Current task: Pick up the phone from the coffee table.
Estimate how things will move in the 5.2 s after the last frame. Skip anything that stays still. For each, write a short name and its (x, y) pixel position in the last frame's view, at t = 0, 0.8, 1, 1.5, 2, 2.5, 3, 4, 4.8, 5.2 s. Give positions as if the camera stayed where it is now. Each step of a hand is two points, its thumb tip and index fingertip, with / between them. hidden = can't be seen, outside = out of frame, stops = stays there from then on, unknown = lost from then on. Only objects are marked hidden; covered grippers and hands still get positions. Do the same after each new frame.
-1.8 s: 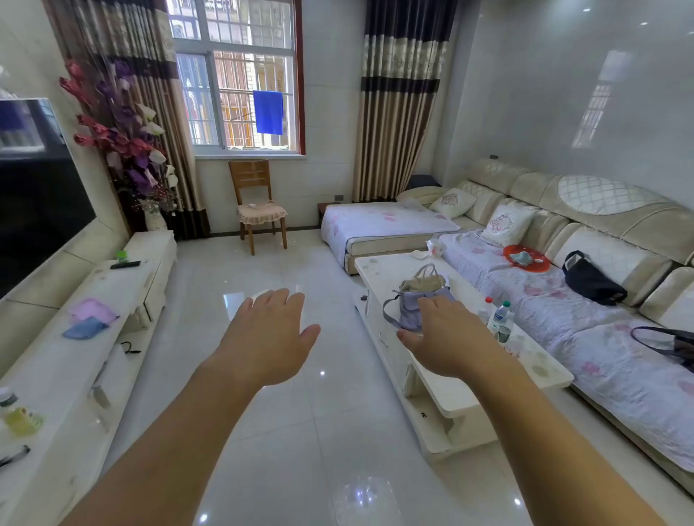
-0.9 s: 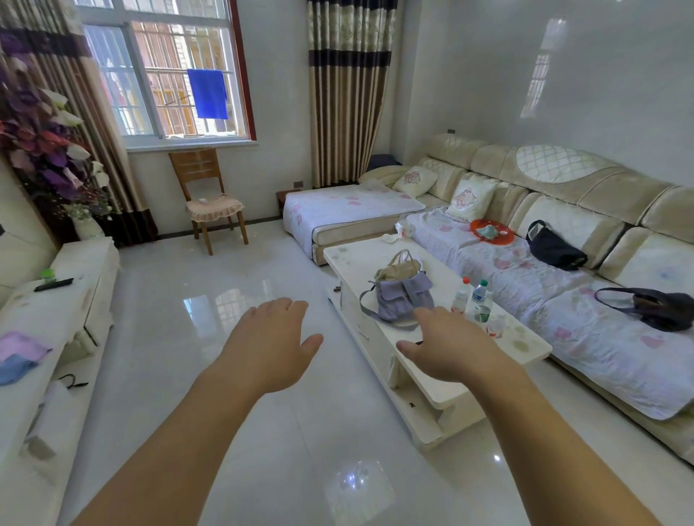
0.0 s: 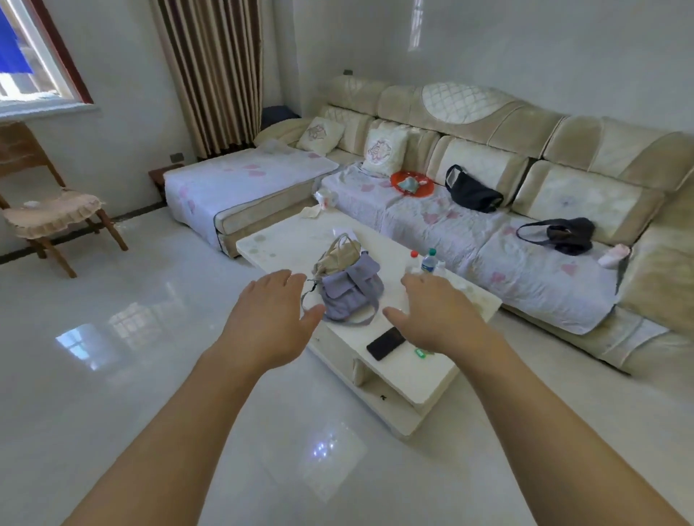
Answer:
black smartphone: (385, 344) (385, 344) (385, 344) (385, 344) (385, 344) (385, 344) (390, 342) (395, 322) (355, 247) (326, 211)
left hand: (322, 303)/(301, 273) (352, 258)/(351, 247) (360, 249)/(359, 240) (373, 262)/(374, 253) (369, 290)/(373, 280) (379, 332)/(381, 318) (388, 359)/(383, 335) (391, 337)/(385, 315) (356, 265)/(345, 240) (332, 226)/(316, 210)
right hand: (384, 304)/(404, 285) (387, 282)/(410, 277) (390, 270)/(410, 266) (391, 275)/(407, 276) (380, 305)/(393, 308) (387, 333)/(397, 333) (398, 334)/(406, 335) (405, 309)/(404, 315) (371, 233)/(365, 234) (339, 195)/(334, 201)

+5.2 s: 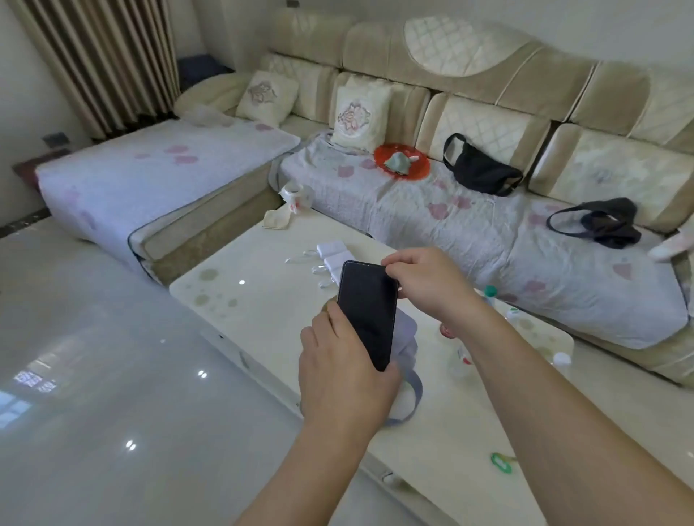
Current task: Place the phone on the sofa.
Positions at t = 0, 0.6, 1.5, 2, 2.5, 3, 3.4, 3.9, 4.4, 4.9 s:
black smartphone: (368, 310) (75, 330) outside outside outside outside outside outside outside outside
left hand: (393, 358)/(343, 312) (133, 378)/(27, 355) outside outside outside outside outside outside outside outside
right hand: (394, 270)/(383, 282) (78, 271)/(88, 286) outside outside outside outside outside outside outside outside

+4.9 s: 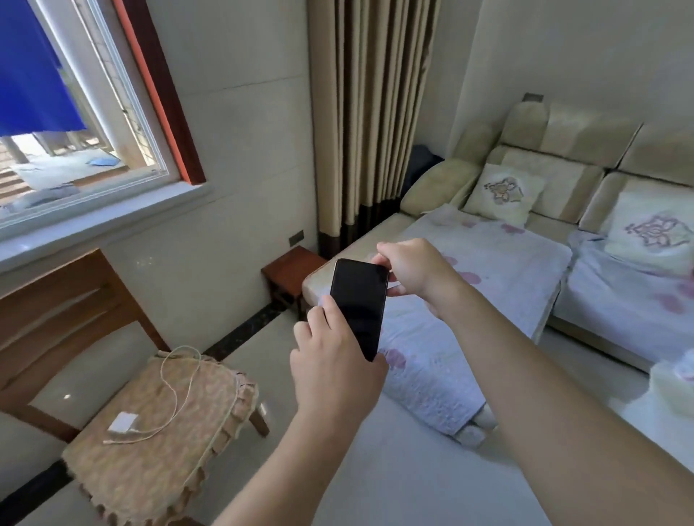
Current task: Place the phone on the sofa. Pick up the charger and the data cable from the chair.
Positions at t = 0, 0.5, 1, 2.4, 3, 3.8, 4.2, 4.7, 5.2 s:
black smartphone: (360, 304) (411, 238) (432, 213) (435, 261) (427, 292) (419, 293) stops
left hand: (384, 352)/(324, 300) (421, 271)/(389, 232) (438, 238)/(415, 207) (434, 274)/(426, 252) (427, 304)/(418, 284) (423, 302)/(412, 287) (423, 290)/(412, 277) (419, 259)/(416, 250) (406, 225)/(403, 214)
right hand: (384, 252)/(371, 270) (433, 199)/(423, 214) (451, 182)/(445, 197) (446, 249)/(445, 255) (437, 281)/(437, 287) (428, 288)/(427, 288) (432, 279)/(435, 280) (424, 256)/(434, 250) (423, 226)/(435, 220)

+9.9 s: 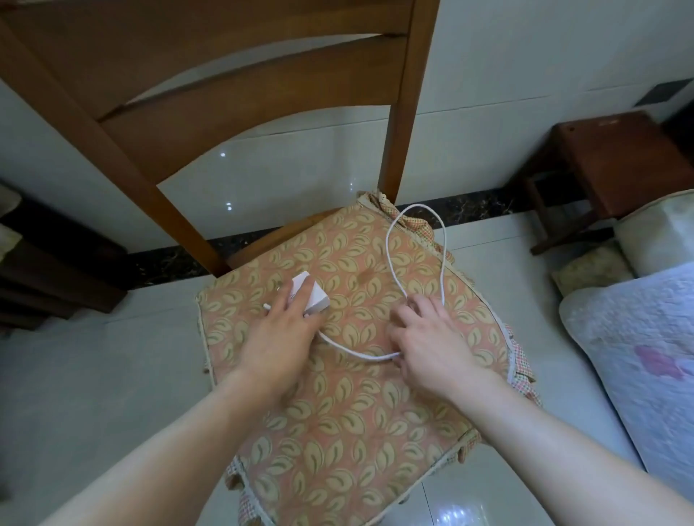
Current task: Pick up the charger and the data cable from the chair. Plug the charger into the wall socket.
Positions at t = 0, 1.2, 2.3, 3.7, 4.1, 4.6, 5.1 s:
white charger with cable: (309, 294) outside hidden outside outside outside outside
left hand: (300, 329)/(320, 312) outside unknown

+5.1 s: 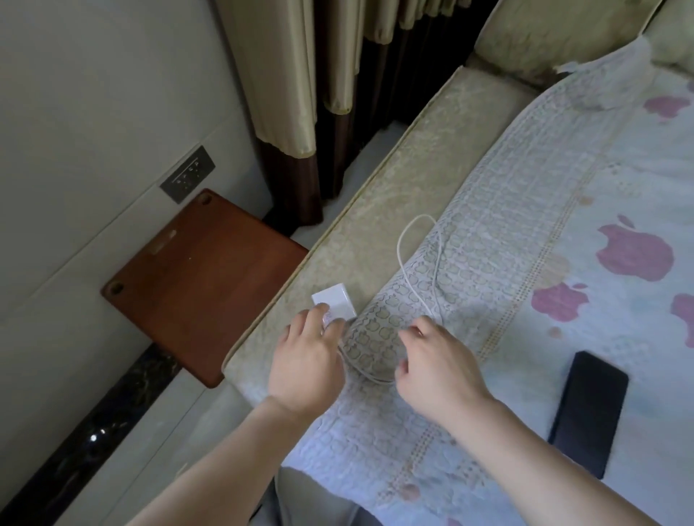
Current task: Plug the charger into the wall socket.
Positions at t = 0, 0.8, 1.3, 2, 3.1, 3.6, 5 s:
white charger with cable: (334, 305) (327, 300) (318, 243) (201, 175) (206, 199) (202, 194) (197, 190)
left hand: (325, 355)/(338, 322) (312, 328)/(325, 319) (304, 241)/(323, 239) (181, 152)/(205, 165) (199, 192)/(210, 196) (196, 188)/(206, 192) (201, 188)/(209, 190)
right hand: (401, 360)/(402, 339) (308, 315)/(339, 273) (303, 246)/(324, 223) (193, 175)/(204, 169) (208, 202)/(207, 200) (203, 196)/(202, 194) (193, 190)/(195, 188)

